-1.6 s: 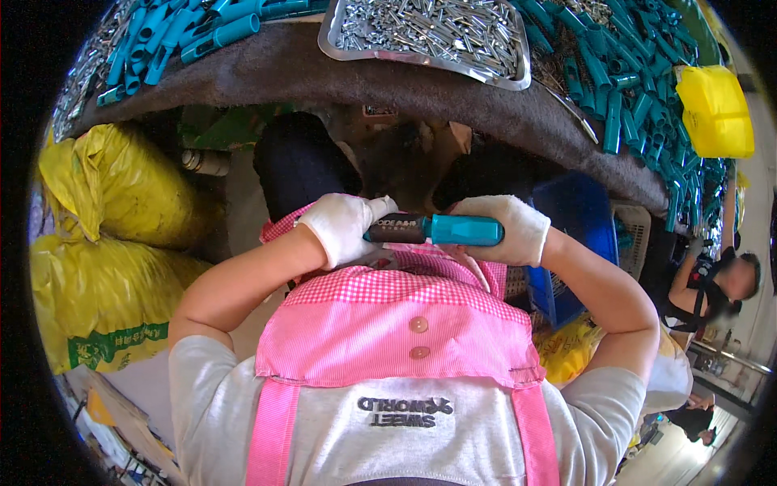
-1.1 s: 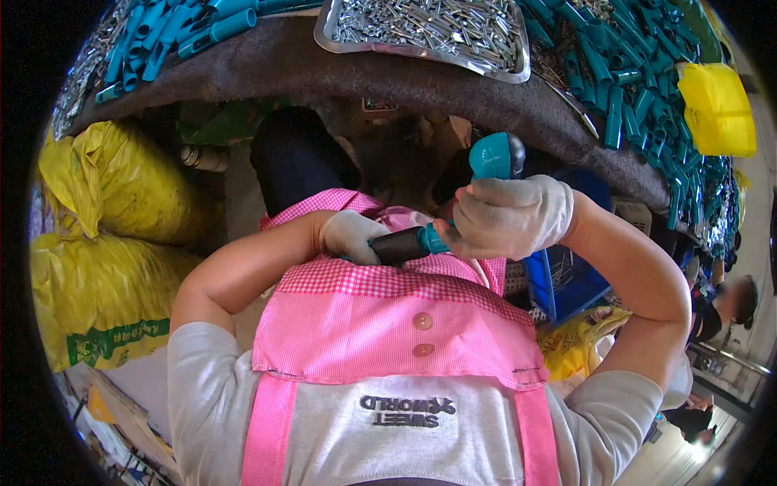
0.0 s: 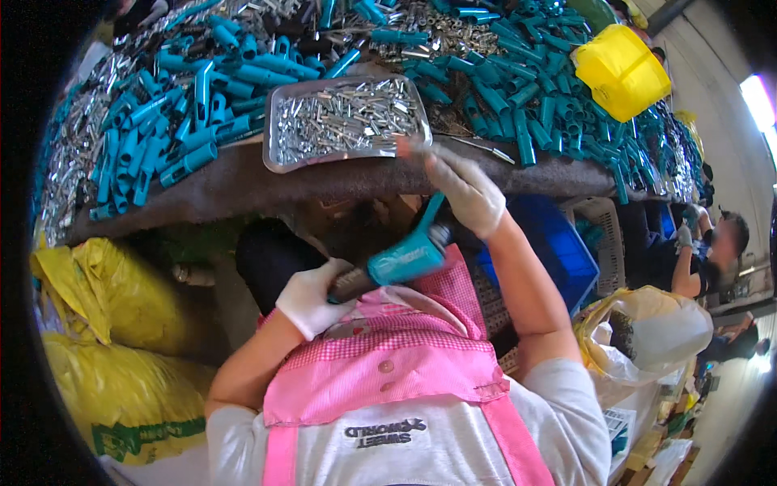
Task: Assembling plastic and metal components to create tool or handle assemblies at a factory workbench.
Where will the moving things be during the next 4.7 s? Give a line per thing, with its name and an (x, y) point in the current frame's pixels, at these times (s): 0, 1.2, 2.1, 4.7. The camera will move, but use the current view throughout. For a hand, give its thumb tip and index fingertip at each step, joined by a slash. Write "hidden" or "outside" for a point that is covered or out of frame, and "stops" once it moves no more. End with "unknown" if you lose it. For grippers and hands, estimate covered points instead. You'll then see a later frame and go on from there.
teal and black pistol-grip tool: (379, 270) (355, 200) (279, 217) (271, 269)
left hand: (345, 296)/(339, 267) (332, 248)/(323, 221) (238, 177)/(269, 162) (327, 265)/(328, 241)
right hand: (422, 183)/(390, 176) (406, 205)/(403, 139) (384, 66)/(383, 68) (377, 228)/(367, 233)

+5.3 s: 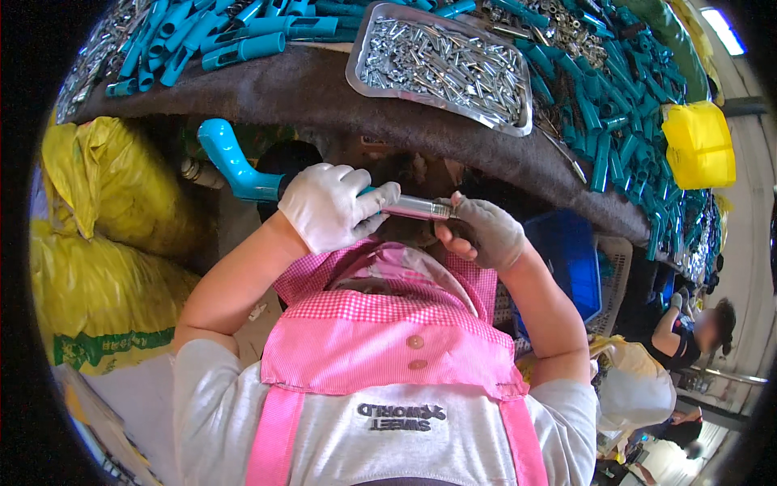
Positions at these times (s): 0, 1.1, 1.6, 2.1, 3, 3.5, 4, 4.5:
teal and black pistol-grip tool: (310, 194) (421, 252) (406, 263) (392, 241) hidden hidden hidden hidden
left hand: (376, 219)/(389, 191) (396, 215)/(398, 223) (399, 246)/(399, 247) (392, 210)/(394, 216) (401, 202)/(391, 211) (397, 205)/(386, 213) (395, 198)/(386, 200) (390, 198)/(384, 201)
right hand: (451, 226)/(427, 221) (431, 276)/(441, 250) (411, 271)/(418, 248) (398, 247)/(405, 234) (397, 241)/(400, 242) (399, 245)/(401, 244) (400, 235)/(400, 233) (401, 234)/(403, 232)

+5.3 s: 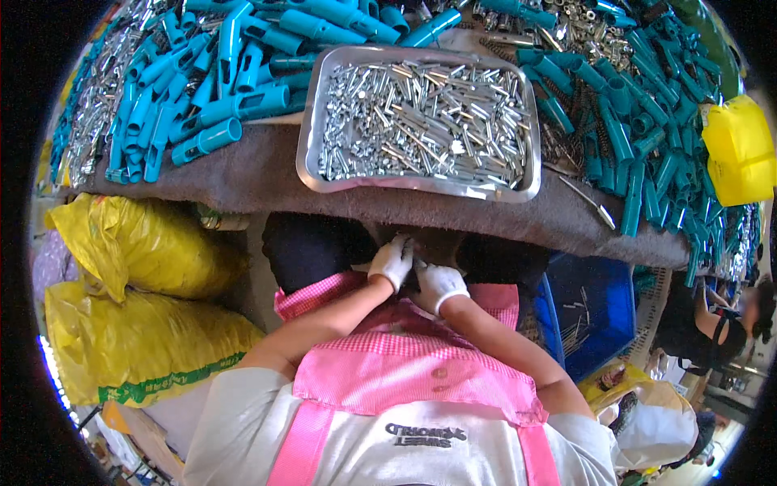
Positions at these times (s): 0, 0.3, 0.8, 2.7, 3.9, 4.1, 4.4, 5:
teal and black pistol-grip tool: hidden hidden hidden hidden (493, 327) (426, 247) (419, 268) (481, 299)
left hand: (412, 241)/(407, 242) (405, 244)/(401, 245) (404, 242)/(398, 243) (409, 244)/(403, 241) (447, 332)/(454, 304) (416, 283)/(407, 250) (402, 278)/(400, 246) (412, 282)/(414, 242)
right hand: (419, 282)/(421, 275) (419, 282)/(422, 272) (414, 280)/(418, 274) (419, 285)/(423, 275) (525, 351)/(495, 290) (549, 296)/(517, 223) (547, 373)/(491, 283) (716, 299)/(598, 232)

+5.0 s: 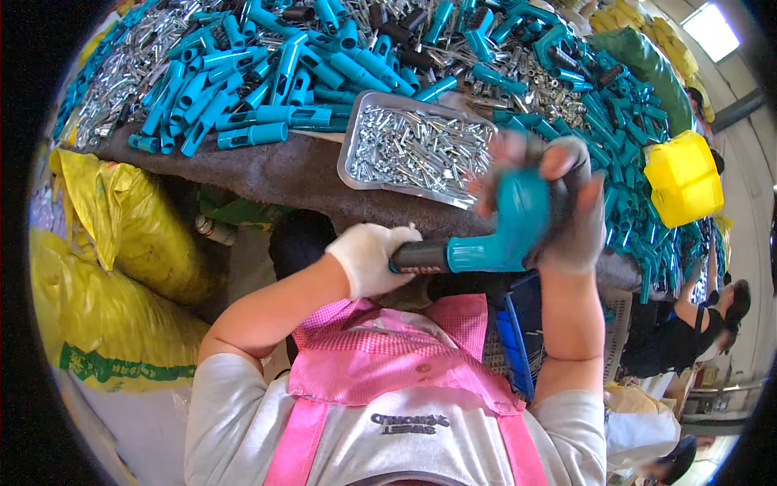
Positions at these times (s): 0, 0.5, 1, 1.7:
teal and black pistol-grip tool: (467, 253) (454, 173) (461, 126) (458, 148)
left hand: (407, 269)/(408, 240) (398, 206)/(411, 159) (420, 142)/(425, 114) (431, 160)/(444, 124)
right hand: (592, 187)/(525, 172) (522, 162)/(482, 178) (524, 144)/(522, 123) (521, 140)/(506, 119)

